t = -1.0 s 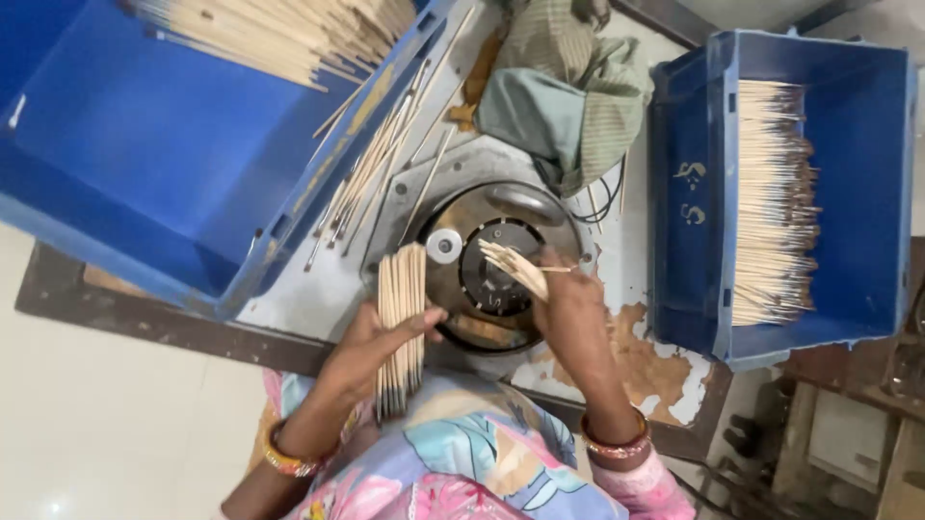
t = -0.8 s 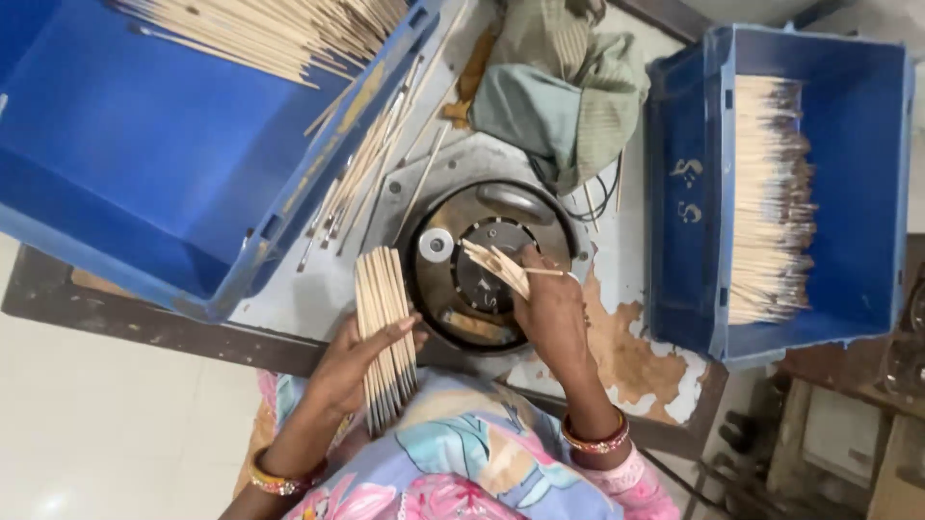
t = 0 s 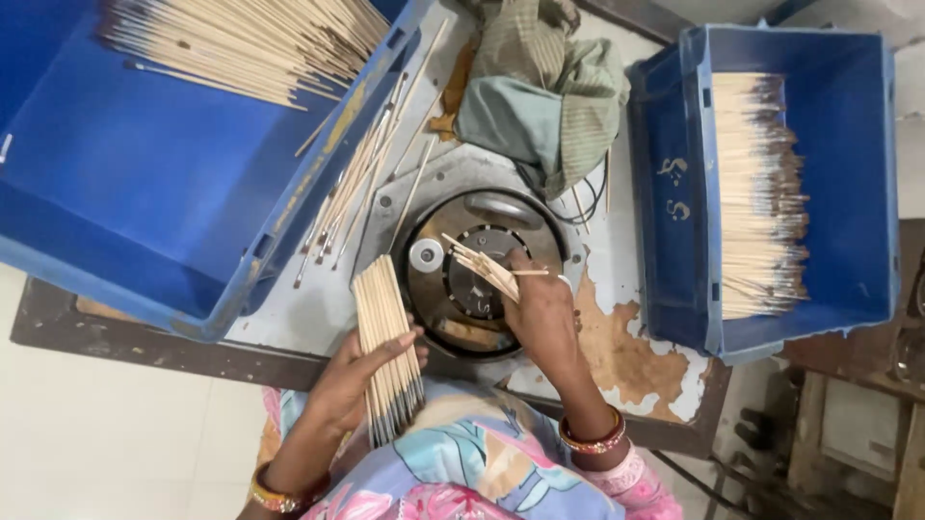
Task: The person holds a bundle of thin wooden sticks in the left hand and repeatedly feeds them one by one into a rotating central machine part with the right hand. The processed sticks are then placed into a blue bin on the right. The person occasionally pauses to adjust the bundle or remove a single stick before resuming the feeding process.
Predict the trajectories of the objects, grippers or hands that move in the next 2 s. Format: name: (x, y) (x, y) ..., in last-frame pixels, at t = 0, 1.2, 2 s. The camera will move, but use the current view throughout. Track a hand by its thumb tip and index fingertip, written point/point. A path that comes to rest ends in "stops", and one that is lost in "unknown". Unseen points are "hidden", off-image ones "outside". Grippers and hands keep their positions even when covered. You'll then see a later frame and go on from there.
bundle of thin wooden sticks: (387, 347) (420, 321) (413, 326)
bundle of thin wooden sticks: (490, 272) (484, 329) (576, 299)
left hand: (402, 337)/(404, 323) (438, 340)/(440, 306) (443, 340)/(441, 321)
right hand: (508, 289)/(514, 248) (493, 349)/(481, 327) (542, 285)/(541, 287)

